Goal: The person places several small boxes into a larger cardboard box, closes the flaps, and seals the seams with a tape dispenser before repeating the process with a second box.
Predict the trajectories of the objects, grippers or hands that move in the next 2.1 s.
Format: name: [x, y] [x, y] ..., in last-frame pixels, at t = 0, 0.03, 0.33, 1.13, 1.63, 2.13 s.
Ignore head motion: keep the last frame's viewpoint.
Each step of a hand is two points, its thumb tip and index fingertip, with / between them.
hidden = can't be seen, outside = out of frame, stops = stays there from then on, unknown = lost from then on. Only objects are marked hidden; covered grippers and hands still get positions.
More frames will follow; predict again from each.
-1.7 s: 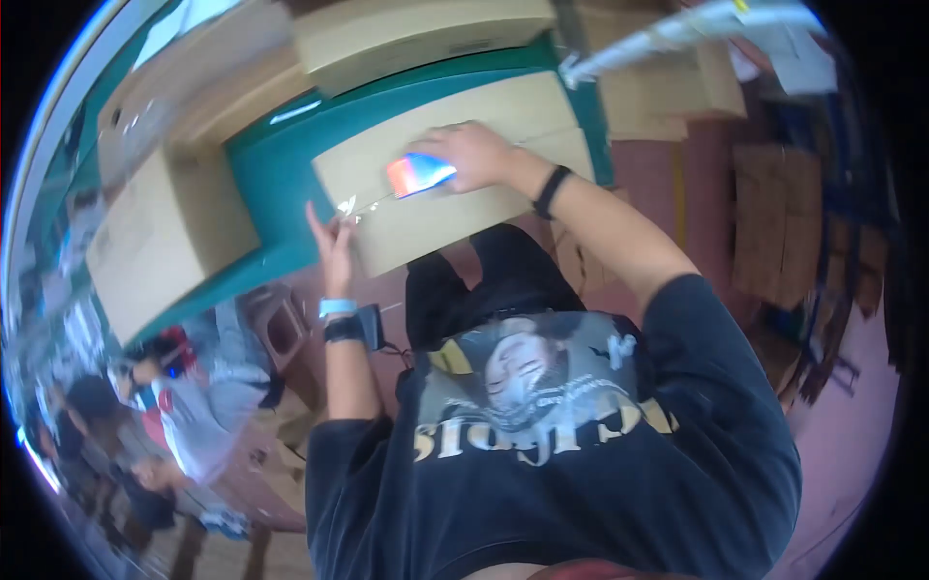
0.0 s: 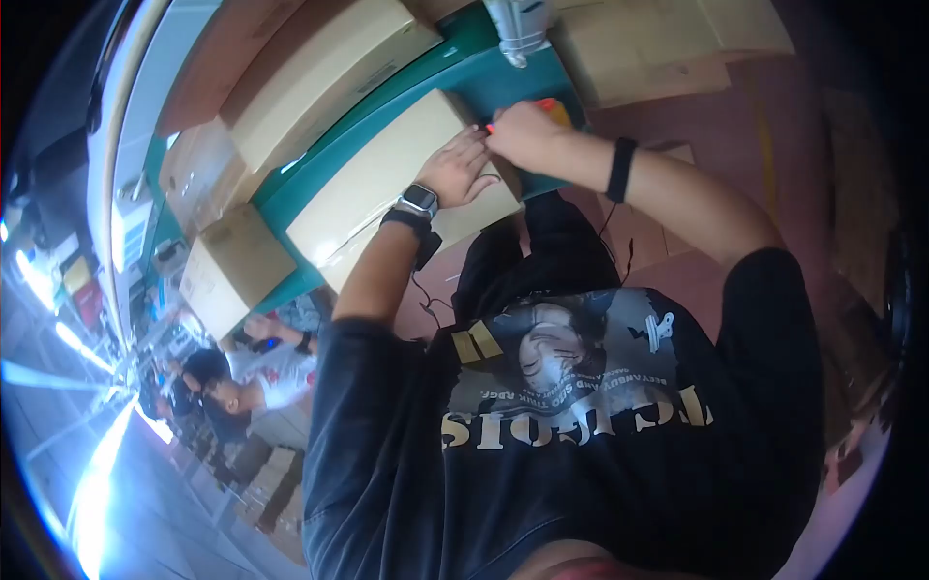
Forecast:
blue and orange tape dispenser: [531, 120] [534, 120] [538, 86] [568, 220] [566, 266] [434, 63]
left hand: [480, 184]/[482, 143] [485, 182]/[488, 144] [515, 181]/[502, 144] [498, 210]/[496, 177] [503, 204]/[521, 181] [467, 272]/[467, 267]
right hand: [525, 144]/[509, 139] [520, 148]/[506, 143] [524, 88]/[524, 72] [566, 220]/[565, 200] [560, 262]/[558, 243] [445, 71]/[427, 64]

